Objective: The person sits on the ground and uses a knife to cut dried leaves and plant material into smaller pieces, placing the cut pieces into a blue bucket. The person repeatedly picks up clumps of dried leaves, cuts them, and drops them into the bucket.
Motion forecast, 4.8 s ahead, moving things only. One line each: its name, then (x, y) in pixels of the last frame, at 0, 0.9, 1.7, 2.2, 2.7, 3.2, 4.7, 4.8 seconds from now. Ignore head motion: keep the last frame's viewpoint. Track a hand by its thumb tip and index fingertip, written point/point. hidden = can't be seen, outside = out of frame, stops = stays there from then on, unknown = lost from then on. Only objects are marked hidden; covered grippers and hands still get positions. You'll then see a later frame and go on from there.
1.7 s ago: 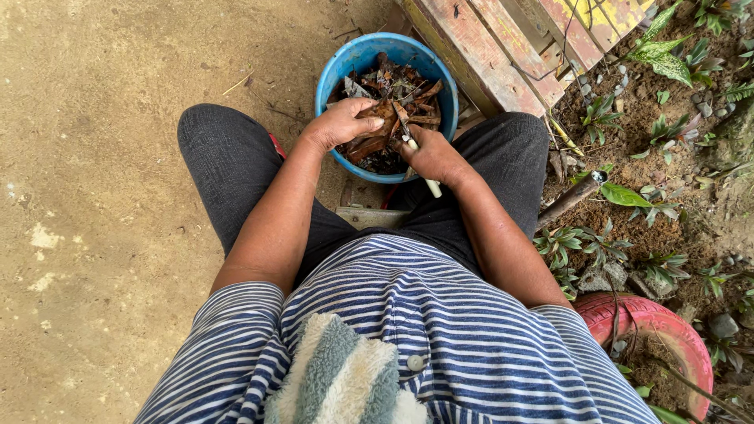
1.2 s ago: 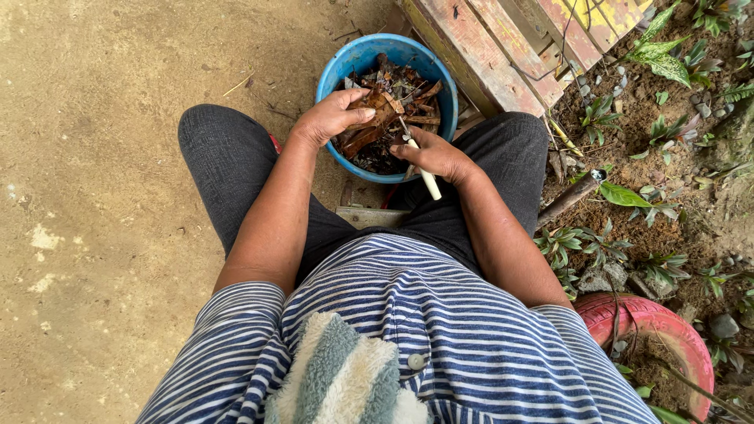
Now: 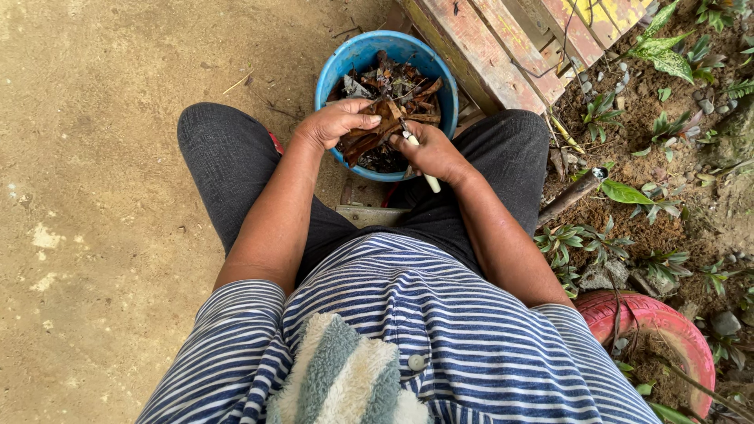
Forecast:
clump of dried brown leaves: (371, 128) (367, 115) (368, 125) (366, 117) (376, 117) (374, 123) (369, 145) (369, 145)
left hand: (378, 120)/(387, 115) (367, 99)/(378, 95) (375, 112)/(384, 109) (372, 108)/(378, 104) (387, 111)/(384, 94) (383, 111)/(387, 109) (385, 138)/(384, 135) (385, 141)/(385, 137)
right hand: (392, 141)/(392, 143) (397, 141)/(386, 138) (393, 137)/(387, 137) (395, 137)/(394, 134) (392, 147)/(403, 126) (392, 144)/(395, 132) (397, 160)/(400, 131) (398, 160)/(400, 133)

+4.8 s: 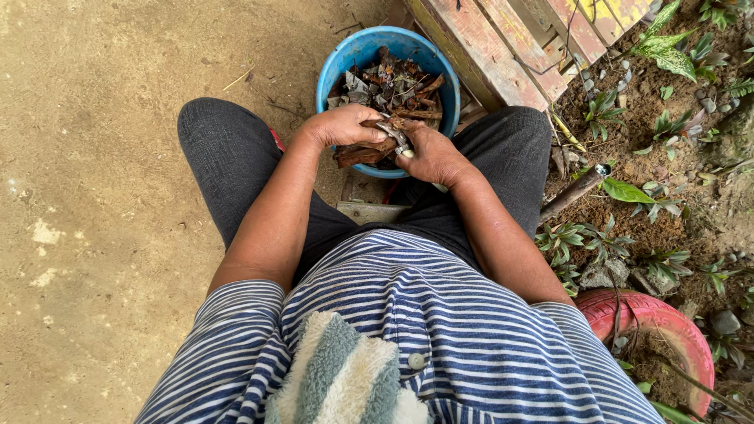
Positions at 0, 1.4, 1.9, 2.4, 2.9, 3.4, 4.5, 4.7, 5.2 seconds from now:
white-handled pruning shears: (404, 148) (406, 138) (404, 128) (406, 135) (404, 131) (403, 135) (401, 136) (408, 129) (407, 138)
clump of dried brown leaves: (369, 143) (360, 100) (370, 105) (368, 106) (369, 120) (368, 128) (365, 136) (368, 127) (369, 123)
left hand: (385, 138)/(384, 134) (362, 87)/(358, 76) (380, 95)/(378, 82) (371, 89)/(376, 84) (376, 100)/(381, 101) (380, 112)/(384, 109) (382, 128)/(384, 118) (380, 119)/(382, 107) (382, 112)/(385, 99)
right hand: (398, 157)/(400, 130) (391, 132)/(395, 135) (390, 125)/(404, 120) (392, 133)/(405, 130) (390, 131)/(406, 123) (387, 135)/(403, 122) (386, 142)/(403, 125) (393, 129)/(408, 119) (390, 135)/(407, 119)

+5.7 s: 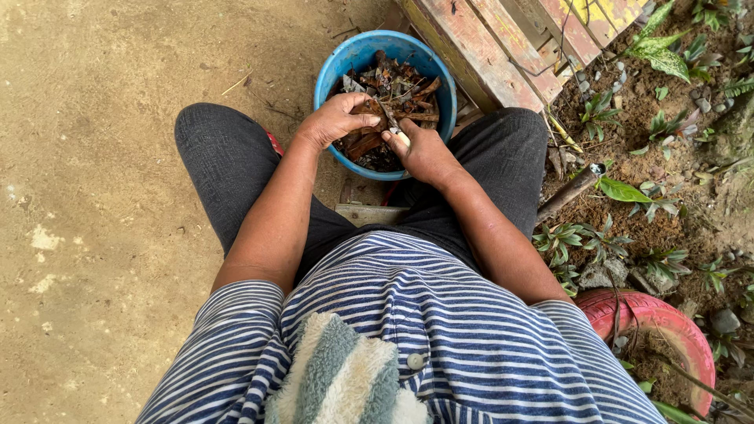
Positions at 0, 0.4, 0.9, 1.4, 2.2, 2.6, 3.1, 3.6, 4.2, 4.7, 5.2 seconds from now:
white-handled pruning shears: (399, 135) (411, 144) (408, 137) (403, 144) (401, 141) (400, 138) (415, 146) (406, 139) stops
clump of dried brown leaves: (366, 127) (352, 107) (367, 122) (360, 104) (372, 121) (372, 123) (363, 109) (370, 120) (365, 115) (374, 112) (370, 111)
left hand: (378, 119)/(383, 109) (354, 90)/(358, 74) (372, 113)/(379, 99) (362, 91)/(359, 77) (380, 108)/(382, 91) (380, 113)/(385, 100) (363, 97)/(365, 77) (374, 111)/(378, 91) (366, 102)/(370, 82) (371, 98)/(378, 85) (366, 94)/(375, 88)
right hand: (385, 137)/(399, 132) (401, 132)/(394, 146) (394, 136)/(400, 127) (384, 144)/(409, 120) (382, 142)/(398, 129) (386, 141)/(401, 133) (397, 145)/(397, 144) (387, 141)/(393, 133) (394, 147)/(393, 140) (385, 137)/(388, 130) (387, 143)/(393, 131)

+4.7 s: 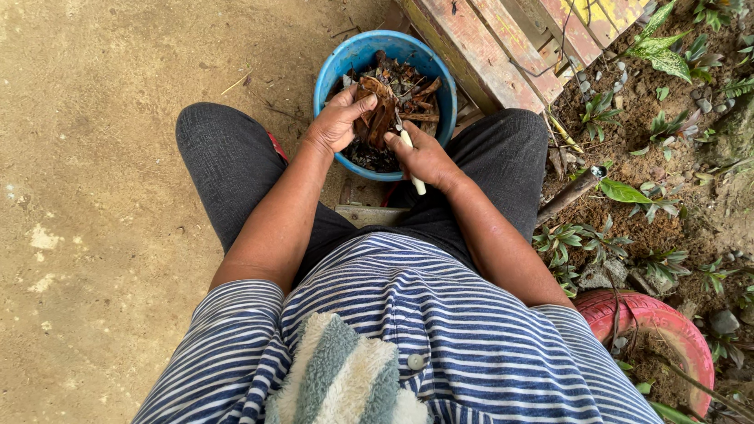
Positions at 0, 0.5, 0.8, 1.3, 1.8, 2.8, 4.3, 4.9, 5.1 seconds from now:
white-handled pruning shears: (406, 141) (407, 143) (409, 140) (420, 128) (420, 127) (408, 142) (410, 137) (403, 142) (404, 139)
clump of dried brown leaves: (376, 111) (372, 110) (377, 118) (374, 120) (378, 123) (357, 94) (365, 100) (366, 94) (371, 97)
left hand: (372, 97)/(380, 85) (368, 93)/(377, 87) (379, 106)/(387, 100) (377, 103)/(390, 100) (370, 92)/(396, 113) (362, 102)/(363, 90) (369, 110)/(373, 95) (375, 112)/(372, 89) (381, 118)/(380, 96)
right hand: (387, 137)/(389, 129) (388, 143)/(394, 130) (389, 136)/(390, 132) (394, 130)/(406, 105) (398, 124)/(404, 111) (386, 138)/(399, 112) (394, 136)/(397, 135) (391, 150)/(405, 120) (396, 146)/(406, 125)

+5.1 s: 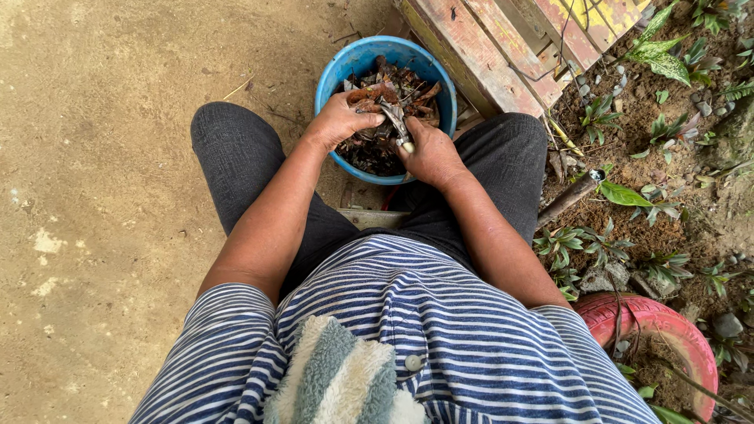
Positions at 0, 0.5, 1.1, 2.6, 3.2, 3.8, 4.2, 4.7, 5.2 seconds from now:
clump of dried brown leaves: (371, 100) (366, 91) (364, 86) (364, 84) (374, 89) (372, 86) (372, 87) stops
left hand: (381, 120)/(381, 98) (374, 105)/(366, 82) (368, 95)/(358, 72) (372, 91)/(361, 72) (381, 99)/(377, 83) (373, 93)/(369, 78) (372, 91)/(368, 79) (370, 95)/(371, 81) (378, 107)/(381, 88)
right hand: (397, 148)/(406, 127) (391, 152)/(407, 122) (396, 132)/(400, 124) (380, 135)/(381, 135) (391, 132)/(391, 135) (385, 137)/(390, 131) (390, 134)/(391, 131) (391, 145)/(420, 112) (395, 143)/(402, 136)

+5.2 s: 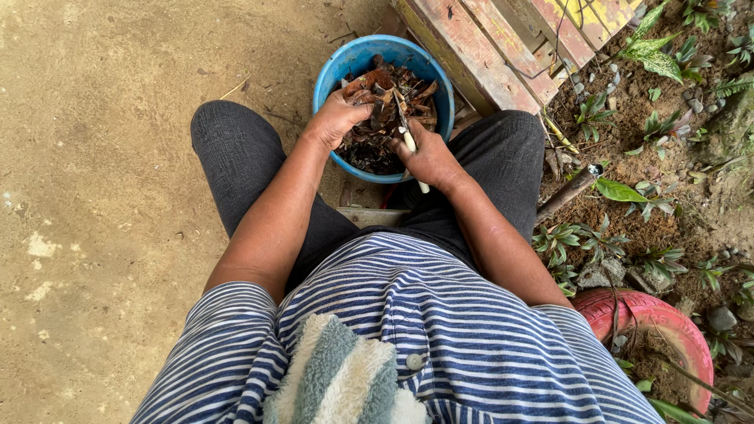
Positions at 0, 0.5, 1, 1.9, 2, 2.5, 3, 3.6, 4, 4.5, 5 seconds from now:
clump of dried brown leaves: (370, 92) (370, 97) (369, 96) (369, 118) (370, 118) (370, 113) (363, 93) (378, 101) (374, 101) (372, 104) (374, 109)
left hand: (377, 107)/(379, 88) (375, 113)/(381, 99) (374, 104)/(378, 98) (379, 130)/(385, 121) (379, 132)/(384, 122) (377, 128)/(384, 117) (375, 107)/(373, 90) (387, 118)/(390, 104) (387, 114)/(388, 103) (384, 115)/(388, 105) (387, 122)/(389, 116)
right hand: (394, 143)/(400, 135) (390, 150)/(400, 132) (398, 155)/(406, 127) (392, 155)/(400, 125) (393, 156)/(403, 132) (394, 141)/(393, 142) (402, 170)/(424, 111) (414, 159)/(424, 119) (411, 148)/(423, 133) (405, 158)/(419, 124) (404, 150)/(415, 141)

